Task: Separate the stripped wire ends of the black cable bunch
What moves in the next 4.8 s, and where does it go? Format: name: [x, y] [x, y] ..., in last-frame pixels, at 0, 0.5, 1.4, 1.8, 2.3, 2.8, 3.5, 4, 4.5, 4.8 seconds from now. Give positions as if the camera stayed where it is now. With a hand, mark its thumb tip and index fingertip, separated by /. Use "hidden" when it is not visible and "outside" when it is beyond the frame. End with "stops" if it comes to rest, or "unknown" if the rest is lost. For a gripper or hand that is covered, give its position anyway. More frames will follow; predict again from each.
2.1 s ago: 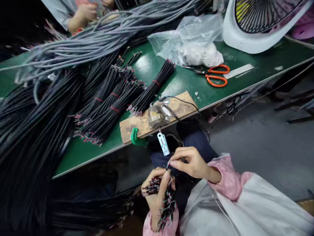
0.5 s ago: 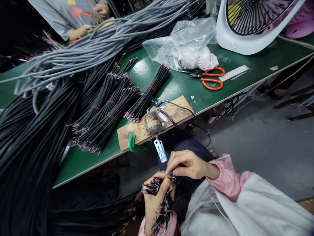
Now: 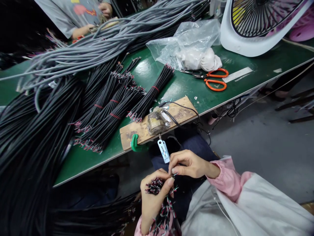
black cable bunch with stripped ends: [160, 195] [153, 195] [157, 188] [161, 189] [163, 191] [159, 191] [158, 191] [151, 185] [154, 180] [155, 184]
left hand: [173, 178]/[172, 183] [167, 177]/[168, 184] [168, 173]/[169, 181] [174, 176]/[172, 178] [175, 176]/[174, 182] [169, 173]/[171, 181] [173, 178]/[173, 185] [167, 172]/[167, 178] [167, 165]/[167, 175] [169, 170]/[168, 179]
right hand: [173, 173]/[171, 175] [167, 144]/[169, 155] [174, 171]/[171, 171] [173, 169]/[173, 169] [173, 170]/[173, 171] [173, 175]/[166, 163] [175, 167]/[173, 167] [164, 139]/[159, 152] [169, 136]/[162, 154] [174, 144]/[168, 156]

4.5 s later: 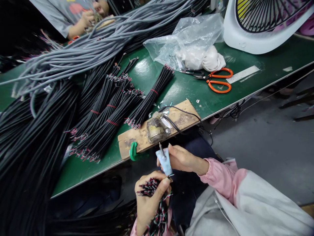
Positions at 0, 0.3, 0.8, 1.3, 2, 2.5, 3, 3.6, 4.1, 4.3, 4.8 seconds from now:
black cable bunch with stripped ends: [155, 194] [156, 198] [170, 192] [165, 203] [168, 205] [169, 203] [169, 204] [169, 208] [170, 209] [169, 208] [166, 206]
left hand: [169, 177]/[169, 187] [171, 181]/[170, 192] [175, 178]/[174, 179] unknown
right hand: [169, 144]/[163, 163] [175, 152]/[169, 165] [175, 173]/[175, 177] [175, 188]/[174, 190] [173, 181]/[176, 185] [174, 179]/[179, 183] [174, 181]/[178, 183] [173, 179]/[176, 182] [175, 174]/[177, 180] [177, 174]/[173, 178] [179, 181]/[179, 182]

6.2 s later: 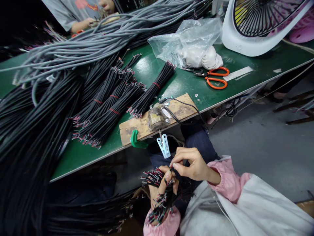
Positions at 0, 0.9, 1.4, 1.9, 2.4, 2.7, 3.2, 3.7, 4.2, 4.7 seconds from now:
black cable bunch with stripped ends: [159, 187] [160, 188] [160, 192] [161, 188] [162, 186] [160, 188] [157, 186] [152, 182] [154, 178] [157, 184]
left hand: [169, 171]/[171, 177] [171, 171]/[172, 179] [174, 178]/[173, 181] [171, 170]/[171, 178] [173, 169]/[174, 176] [173, 173]/[173, 175] [169, 171]/[168, 173] [166, 165]/[165, 168] [168, 163]/[166, 167] [169, 168]/[170, 179]
right hand: [173, 165]/[171, 168] [171, 168]/[172, 169] [174, 171]/[175, 172] [172, 168]/[172, 169] [176, 165]/[176, 169] [171, 152]/[172, 155] [171, 164]/[170, 164] [161, 134]/[157, 147] [167, 130]/[160, 149] [170, 152]/[169, 158]

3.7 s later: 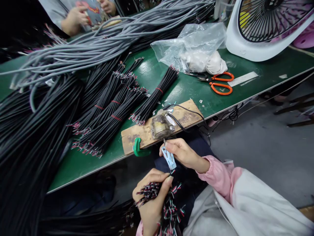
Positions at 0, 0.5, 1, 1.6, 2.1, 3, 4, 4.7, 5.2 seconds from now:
black cable bunch with stripped ends: [157, 197] [159, 191] [162, 197] [174, 204] [172, 205] [171, 201] [163, 207] stops
left hand: [171, 176]/[170, 180] [173, 173]/[171, 178] [174, 179]/[175, 191] [180, 185]/[178, 190] [180, 187]/[177, 195] [180, 182]/[175, 189] [173, 184]/[174, 193] [176, 186]/[175, 197] [175, 187]/[177, 198]
right hand: [166, 144]/[162, 157] [172, 139]/[164, 158] [175, 162]/[173, 167] [172, 185]/[175, 183] [173, 190]/[175, 189] [173, 177]/[177, 180] [177, 180]/[176, 183] [174, 182]/[174, 183] [177, 185]/[177, 185]

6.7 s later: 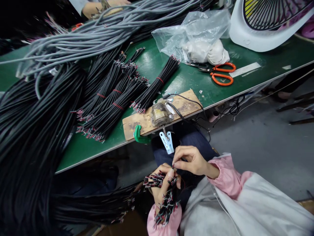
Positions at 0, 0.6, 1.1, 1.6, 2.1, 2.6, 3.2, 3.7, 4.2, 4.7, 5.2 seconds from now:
black cable bunch with stripped ends: [161, 189] [159, 185] [158, 177] [160, 170] [159, 169] [158, 168] [169, 185] [175, 191] [171, 190] [170, 187] [163, 184]
left hand: [172, 170]/[173, 177] [172, 167]/[173, 176] [173, 162]/[172, 167] [173, 157]/[172, 164] [173, 158]/[173, 164] [172, 157]/[172, 164] [180, 173]/[179, 184] [182, 175]/[178, 183] [180, 175]/[179, 183] [179, 174]/[176, 181] [176, 170]/[177, 175]
right hand: [175, 166]/[173, 163] [174, 162]/[174, 162] [163, 137]/[164, 146] [166, 134]/[163, 146] [167, 134]/[164, 145] [175, 150]/[169, 150] [173, 171]/[173, 170] [175, 171]/[179, 172] [179, 169]/[176, 171] [176, 172]/[175, 170] [175, 167]/[176, 168]

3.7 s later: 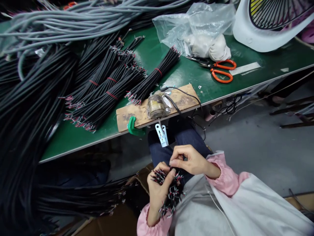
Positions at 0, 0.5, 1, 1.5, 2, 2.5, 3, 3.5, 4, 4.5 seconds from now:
black cable bunch with stripped ends: [167, 184] [163, 183] [162, 180] [155, 177] [147, 167] [150, 163] [150, 162] [153, 169] [160, 175] [162, 184]
left hand: [175, 169]/[170, 176] [173, 168]/[171, 176] [172, 168]/[169, 174] [170, 164]/[170, 168] [164, 156]/[163, 159] [165, 153]/[164, 157] [165, 152]/[164, 155] [168, 158]/[167, 162] [171, 165]/[168, 169] [172, 171]/[167, 175]
right hand: [168, 164]/[172, 166] [172, 163]/[169, 165] [169, 165]/[169, 164] [168, 160]/[170, 162] [159, 125]/[160, 137] [163, 124]/[160, 135] [168, 144]/[163, 143] [170, 148]/[165, 150] [174, 166]/[176, 166] [167, 166]/[170, 167]

